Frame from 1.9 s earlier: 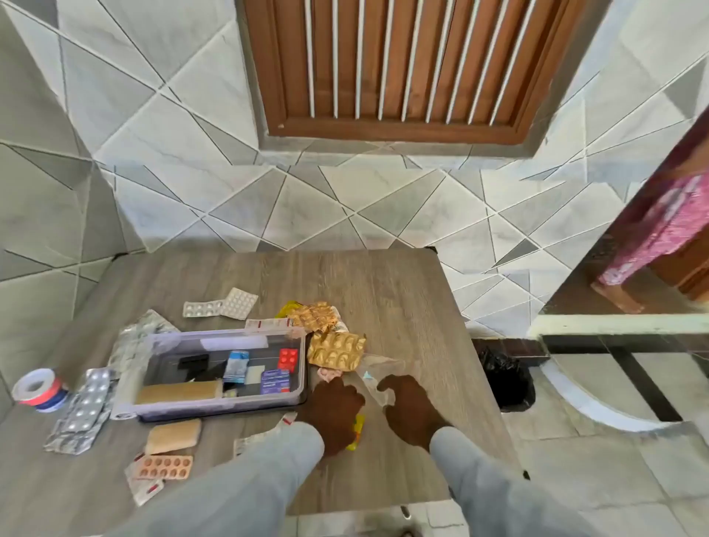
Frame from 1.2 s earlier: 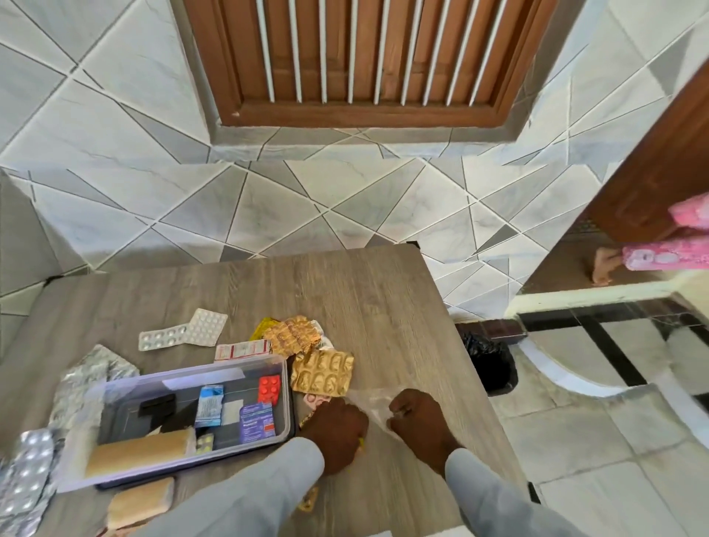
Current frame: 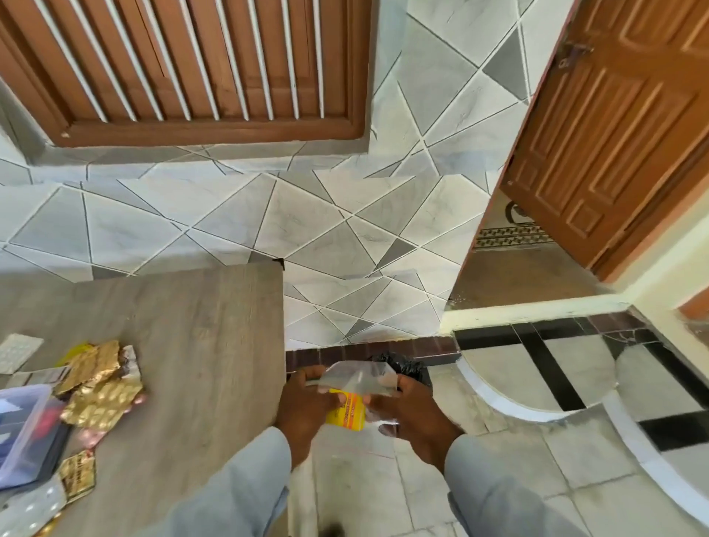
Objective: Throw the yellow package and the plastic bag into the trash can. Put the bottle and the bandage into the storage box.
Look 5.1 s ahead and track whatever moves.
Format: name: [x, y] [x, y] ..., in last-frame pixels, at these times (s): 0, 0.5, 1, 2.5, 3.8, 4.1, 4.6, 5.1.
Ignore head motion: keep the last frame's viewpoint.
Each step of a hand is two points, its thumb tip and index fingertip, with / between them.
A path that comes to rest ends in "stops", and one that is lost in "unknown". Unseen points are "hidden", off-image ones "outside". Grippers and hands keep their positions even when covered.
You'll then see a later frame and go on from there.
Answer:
small yellow package: [347, 410] [402, 358] [394, 377] hidden hidden hidden hidden hidden
clear plastic bag: [361, 382] [402, 340] [393, 367] hidden hidden hidden hidden hidden
left hand: [344, 402]/[330, 374] [390, 358]/[390, 352] [384, 374]/[386, 371] outside outside outside outside outside
right hand: [361, 401]/[371, 389] [410, 356]/[409, 352] [401, 377]/[400, 373] [131, 340]/[90, 302] outside outside outside outside

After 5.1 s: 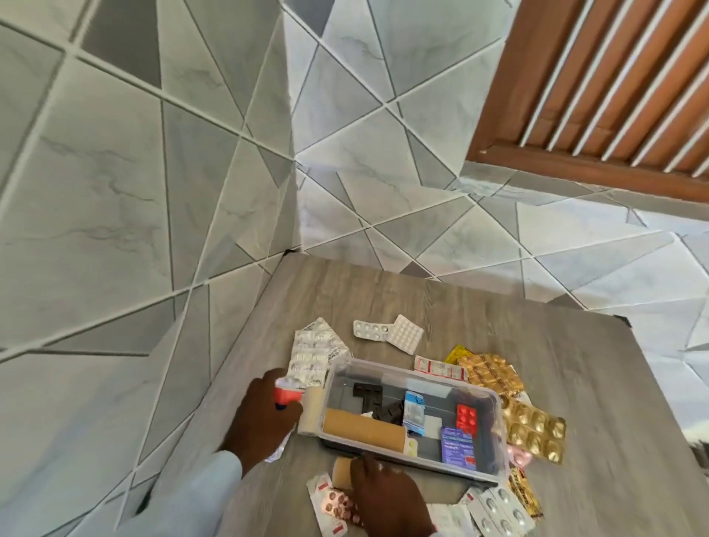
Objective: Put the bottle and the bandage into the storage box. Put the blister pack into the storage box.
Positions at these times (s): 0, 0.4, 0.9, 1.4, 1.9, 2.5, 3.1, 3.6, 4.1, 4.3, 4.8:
red, white and blue adhesive tape bottle: [288, 393] [300, 386] [363, 385] [348, 390] stops
short tan bandage roll: [345, 473] [341, 472] [382, 386] [370, 393] stops
cream bandage roll: [311, 411] [311, 411] [311, 411] [311, 411] [314, 411] [407, 393] [388, 399] stops
silver blister packs with round tablets: [278, 447] [278, 447] [278, 447] [278, 447] [278, 447] [278, 447] [278, 447] [278, 447] [271, 412] [272, 402] [267, 385]
left hand: [299, 404]/[288, 372] [317, 388]/[307, 373] [369, 375]/[360, 345] [342, 371]/[344, 367] [307, 435]/[317, 380] [378, 399]/[382, 342] [291, 373]/[293, 354] [310, 377]/[314, 362] [277, 410]/[249, 375] [268, 415]/[255, 378] [272, 386]/[274, 385]
right hand: [362, 507]/[364, 505] [357, 488]/[366, 508] [366, 384]/[378, 402] [361, 399]/[372, 398] [382, 398]/[382, 400] [392, 385]/[404, 399] [384, 387]/[396, 401] [371, 410]/[392, 405] [296, 375]/[292, 367] [265, 414]/[275, 402] [272, 382]/[269, 385]

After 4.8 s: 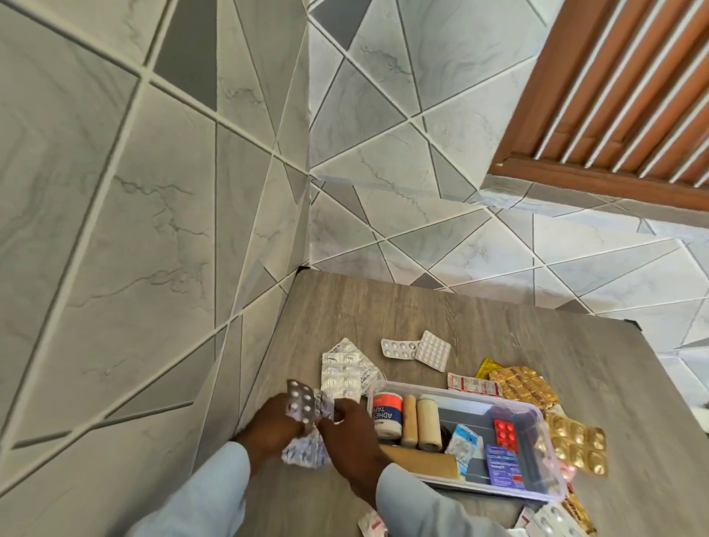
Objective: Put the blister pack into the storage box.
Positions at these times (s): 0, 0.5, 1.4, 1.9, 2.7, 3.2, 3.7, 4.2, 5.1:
silver blister packs with round tablets: [307, 419] [448, 436] [419, 444] stops
printed silver foil blister packs: [347, 372] [347, 372] [347, 372] [342, 380] [338, 375] [374, 329] [507, 431] [492, 447] [486, 447]
left hand: [316, 421]/[315, 418] [433, 417]/[453, 386] [348, 377]/[330, 358] [341, 398]/[306, 375] [327, 382]/[319, 362] [355, 337]/[349, 307] [486, 411]/[495, 385] [487, 406]/[501, 398] [480, 408]/[492, 394]
right hand: [318, 417]/[317, 421] [449, 427]/[451, 428] [408, 375]/[412, 367] [354, 360]/[369, 341] [343, 364]/[344, 350] [382, 321]/[386, 317] [529, 449]/[534, 424] [543, 441]/[548, 418] [539, 417]/[531, 401]

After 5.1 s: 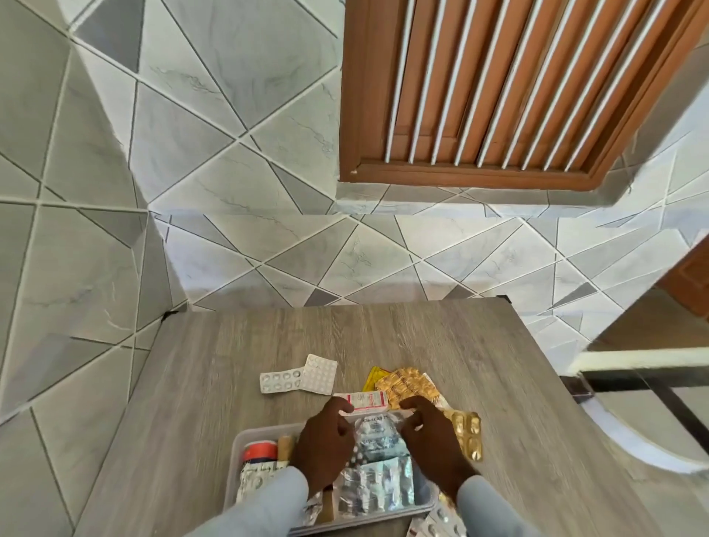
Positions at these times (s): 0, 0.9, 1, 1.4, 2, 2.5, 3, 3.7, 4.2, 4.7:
printed silver foil blister packs: [374, 465] [404, 450] [404, 450] [374, 468] [360, 480] [360, 480] [360, 480] [360, 480] [360, 480] hidden
crinkled orange-gold blister pack: [408, 386] [408, 386] [408, 386] [408, 386] [408, 386] [420, 386] [422, 386] [362, 413] [376, 466] [382, 455]
large gold blister pack bunch: [465, 433] [465, 433] [465, 433] [465, 433] [447, 430] [435, 443] [449, 440] [460, 435] [429, 447] [379, 480]
left hand: [349, 433]/[358, 415] [329, 434]/[352, 422] [333, 447]/[356, 429] [332, 435]/[343, 424] [380, 398]/[381, 388] [423, 398]/[403, 357] [421, 373]/[414, 363] [343, 414]/[346, 381] [364, 458]/[355, 429] [346, 430]/[353, 410]
right hand: [407, 425]/[398, 410] [457, 469]/[447, 447] [454, 471]/[451, 444] [405, 486]/[410, 464] [457, 432]/[472, 405] [447, 417]/[457, 396] [450, 415]/[456, 408] [456, 409]/[459, 408] [429, 422]/[436, 418] [372, 442]/[369, 415]

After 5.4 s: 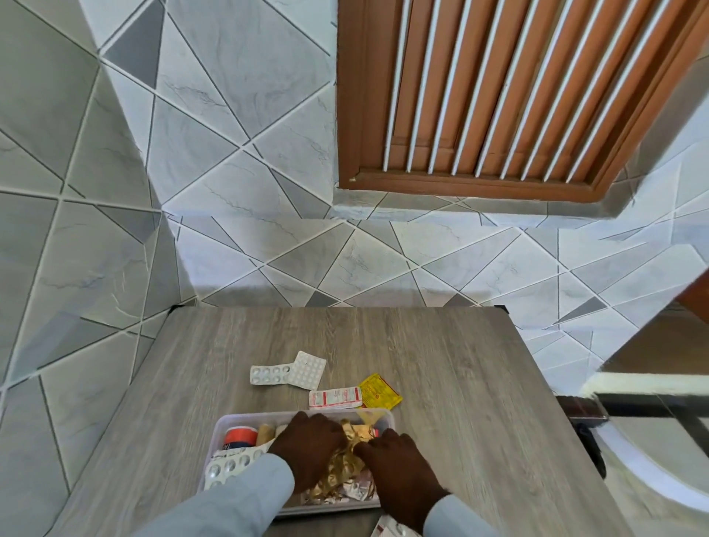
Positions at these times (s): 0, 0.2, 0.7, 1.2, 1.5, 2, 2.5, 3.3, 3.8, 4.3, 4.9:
large gold blister pack bunch: [340, 469] [342, 467] [352, 460] [358, 457] [357, 454] [336, 439] stops
silver six-tablet blister pack: [412, 526] [412, 526] [412, 526] [412, 526] [411, 528] [416, 529] [436, 519] [331, 474] stops
orange blister pack with silver strips: [390, 529] [390, 529] [390, 529] [390, 529] [390, 529] [390, 529] [390, 529] [390, 529] outside outside outside
left hand: [321, 458]/[343, 436] [329, 446]/[346, 427] [339, 463]/[349, 428] [337, 469]/[351, 442] [344, 468]/[341, 469] [270, 529]/[270, 522] outside outside outside outside outside/[392, 524]
right hand: [380, 478]/[358, 446] [382, 465]/[354, 424] [370, 476]/[378, 451] [422, 447]/[421, 441] outside/[434, 491] outside/[429, 523] [431, 536]/[434, 516] [407, 466]/[408, 463] outside outside outside

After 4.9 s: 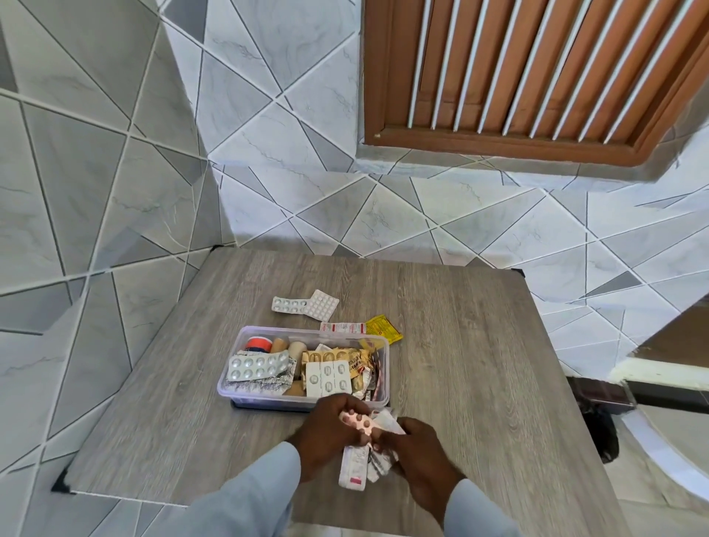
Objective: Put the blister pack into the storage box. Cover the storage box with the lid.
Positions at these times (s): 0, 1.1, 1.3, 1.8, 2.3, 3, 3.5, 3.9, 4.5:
pink blister pack with white strip: [357, 428] [338, 369] stops
orange blister pack with silver strips: [383, 435] [363, 369] [363, 369] [363, 369] [363, 369] hidden hidden hidden hidden
pair of white blister packs: [311, 306] [311, 306] [316, 303] [328, 308] [337, 291] [315, 320] [300, 315] [336, 303] [336, 303]
yellow blister pack: [383, 329] [383, 329] [383, 329] [362, 317] [354, 277] [324, 311] [314, 311] [365, 307] [365, 307]
white and red blister strip: [342, 329] [342, 329] [342, 329] [336, 324] [340, 320] [324, 373] [341, 368] stops
clear plastic storage box: [306, 367] [306, 367] [306, 367] [306, 367] [306, 367] [306, 367] [306, 367] [307, 370] [366, 353]
dark grey box lid: [277, 406] [277, 406] [277, 406] [277, 406] [277, 406] [277, 406] [277, 406] [277, 406] [311, 383]
left hand: [365, 447]/[369, 415] [326, 328]/[331, 318] [316, 308]/[309, 292] [328, 308]/[311, 294] [333, 309]/[331, 298] [322, 344]/[332, 335] [326, 371]/[336, 344] [314, 370]/[314, 348] [245, 384]/[243, 375]
right hand: [375, 440]/[371, 431] [370, 343]/[372, 345] [378, 325]/[388, 325] [354, 320]/[388, 315] [354, 306]/[354, 300] [345, 354]/[364, 331] [371, 350]/[370, 339] [381, 369]/[380, 372] [438, 350]/[431, 360]

